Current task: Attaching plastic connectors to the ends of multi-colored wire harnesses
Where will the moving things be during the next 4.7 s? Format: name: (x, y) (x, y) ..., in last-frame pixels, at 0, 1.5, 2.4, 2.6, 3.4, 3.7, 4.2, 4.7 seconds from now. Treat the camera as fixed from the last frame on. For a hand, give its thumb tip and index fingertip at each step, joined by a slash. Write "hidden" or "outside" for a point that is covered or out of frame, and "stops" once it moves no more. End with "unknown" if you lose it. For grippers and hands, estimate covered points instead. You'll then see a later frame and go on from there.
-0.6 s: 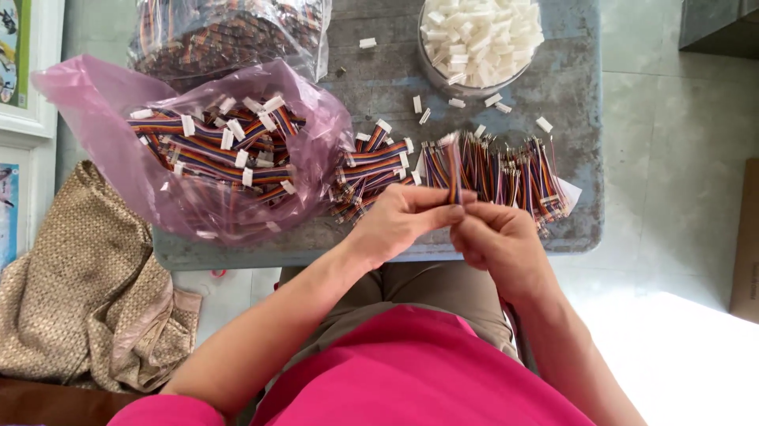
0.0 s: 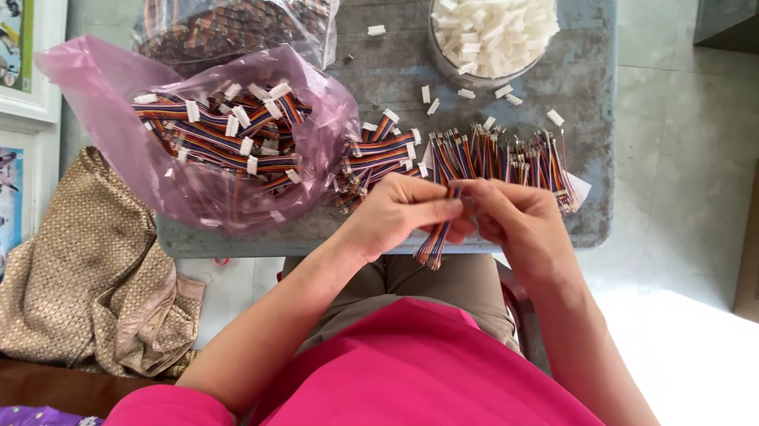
multi-colored ribbon wire harness: (439, 232) (407, 226) (397, 232) (395, 232) (397, 230) (397, 229) (411, 213) (407, 212)
left hand: (459, 208)/(471, 211) (443, 236)/(448, 247) (435, 237)/(435, 242) (432, 238)/(431, 241) (434, 233)/(434, 237) (434, 229)/(437, 231) (440, 224)/(441, 231) (425, 223)/(430, 233)
right hand: (472, 185)/(461, 212) (449, 232)/(440, 222) (456, 229)/(448, 215) (458, 230)/(449, 216) (458, 227)/(451, 210) (458, 227)/(453, 212) (449, 218)/(448, 209) (437, 222)/(440, 211)

